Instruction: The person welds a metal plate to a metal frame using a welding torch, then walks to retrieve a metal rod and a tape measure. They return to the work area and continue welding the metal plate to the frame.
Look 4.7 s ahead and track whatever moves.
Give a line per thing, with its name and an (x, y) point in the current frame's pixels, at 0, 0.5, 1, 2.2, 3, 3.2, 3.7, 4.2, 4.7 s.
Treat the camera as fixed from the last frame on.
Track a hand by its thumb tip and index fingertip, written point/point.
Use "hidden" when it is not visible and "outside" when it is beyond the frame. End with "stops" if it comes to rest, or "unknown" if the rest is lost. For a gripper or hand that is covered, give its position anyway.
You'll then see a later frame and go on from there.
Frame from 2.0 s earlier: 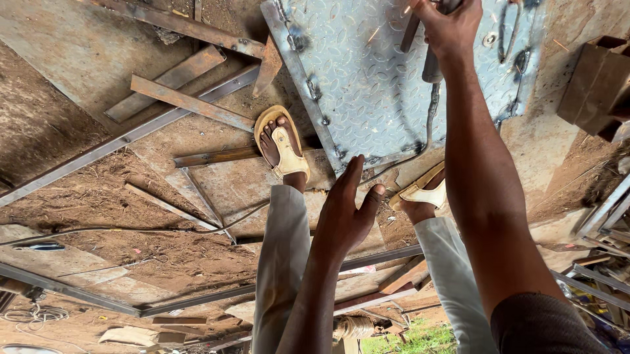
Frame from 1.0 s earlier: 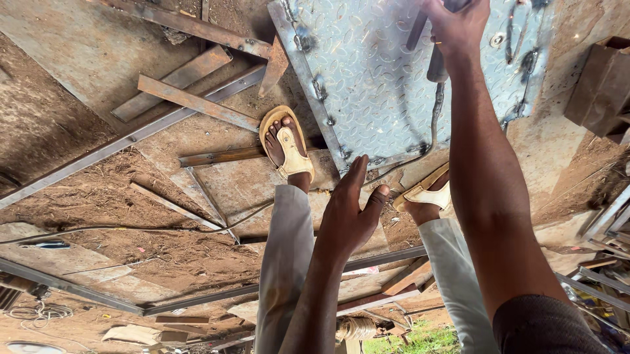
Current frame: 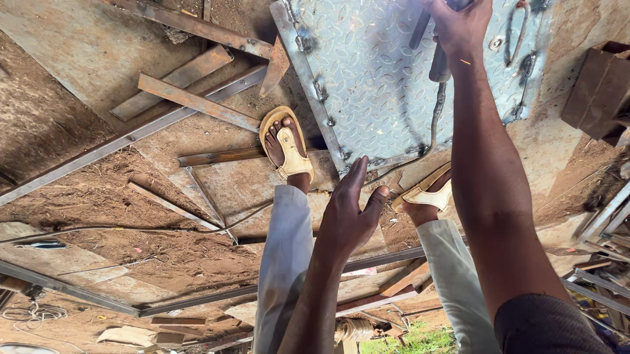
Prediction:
welding torch (electrode holder): (444, 32) (444, 32) (443, 30) (443, 29) (400, 36) (384, 32) (389, 26) stops
right hand: outside/(439, 4) outside/(439, 5) outside/(445, 2) outside/(443, 1) (376, 31)/(393, 18) (359, 32)/(378, 15) (364, 24)/(384, 13) (362, 26)/(380, 12) (368, 26)/(384, 10)

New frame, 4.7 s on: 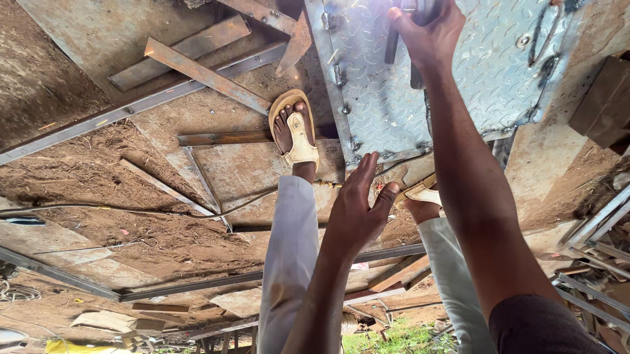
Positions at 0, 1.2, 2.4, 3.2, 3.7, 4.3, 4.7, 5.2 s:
welding torch (electrode holder): (421, 17) (425, 12) (417, 9) (405, 99) (376, 81) (363, 40) (360, 39) (361, 34)
left hand: (397, 183)/(372, 150) (395, 185)/(369, 153) (393, 186)/(373, 155) (404, 194)/(384, 160) (407, 199)/(386, 163) (385, 190)/(363, 158) (382, 189)/(361, 158) (382, 186)/(358, 156)
right hand: (397, 11)/outside (399, 9)/outside (391, 10)/outside (402, 103)/(405, 86) (366, 79)/(383, 57) (347, 21)/(364, 15) (344, 25)/(357, 18) (347, 23)/(360, 23)

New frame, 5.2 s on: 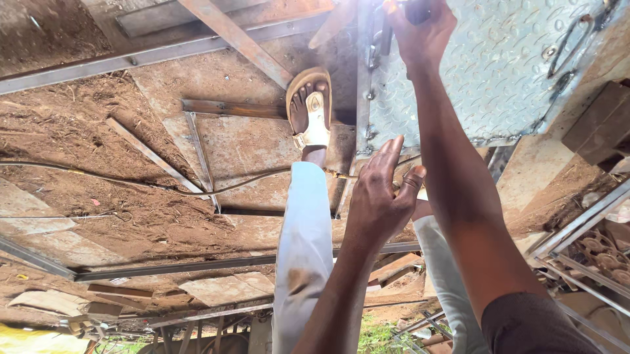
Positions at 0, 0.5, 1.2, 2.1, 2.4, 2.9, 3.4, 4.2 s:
welding torch (electrode holder): (411, 14) (412, 13) (489, 72) (571, 133) (569, 146) (543, 168) (539, 177) (539, 177)
left hand: (422, 169)/(395, 138) (423, 170)/(395, 138) (417, 170)/(397, 138) (459, 195)/(440, 161) (460, 196)/(443, 164) (439, 194)/(418, 164) (382, 201)/(369, 175) outside
right hand: (391, 3)/(403, 6) (388, 5)/outside (487, 79)/(483, 61) (540, 133)/(557, 136) (530, 139)/(551, 135) (513, 164)/(527, 161) (460, 275)/(459, 270) outside

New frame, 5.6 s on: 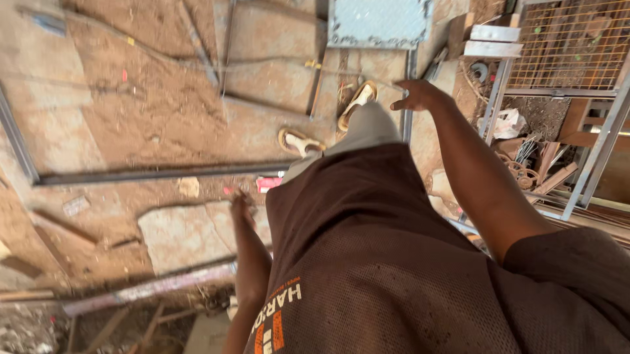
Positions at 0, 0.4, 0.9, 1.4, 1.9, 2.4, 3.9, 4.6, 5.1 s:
left hand: (235, 185)/(241, 185) (236, 223)/(242, 219) (275, 227)/(286, 220) (171, 221)/(178, 217) (101, 197)/(122, 201) outside/(6, 237) outside outside outside
right hand: (394, 108)/(401, 80) (362, 111)/(369, 108) (242, 104)/(254, 101) (18, 50)/(51, 62) outside outside outside outside outside

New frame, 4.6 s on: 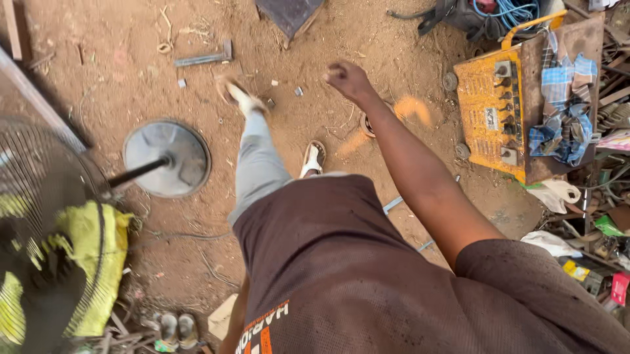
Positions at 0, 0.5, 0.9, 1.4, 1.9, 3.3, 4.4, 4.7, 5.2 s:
left hand: (245, 186)/(245, 189) (127, 73)/(125, 76) (54, 25)/(53, 26) outside outside outside outside outside outside
right hand: (324, 78)/(329, 67) (307, 70)/(313, 75) outside outside outside outside outside outside outside

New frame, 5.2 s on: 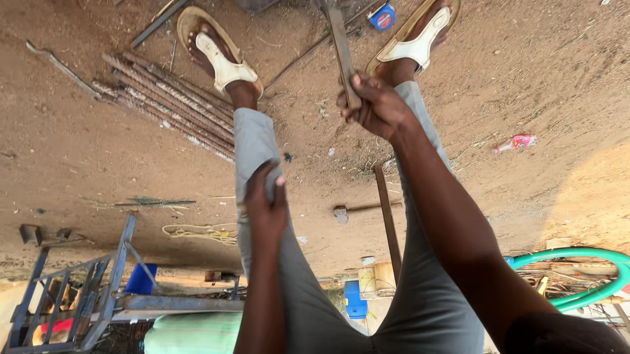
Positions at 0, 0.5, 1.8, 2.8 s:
short flat metal bar: (344, 57) (342, 128) (362, 166) (336, 212)
blue tape measure: (382, 17) (382, 17) hidden (388, 169)
left hand: (283, 177)/(275, 162) (343, 130)/(339, 107) (369, 170)/(360, 159) (352, 222)/(336, 203)
right hand: (354, 77)/(345, 83) (358, 146)/(353, 164) unknown

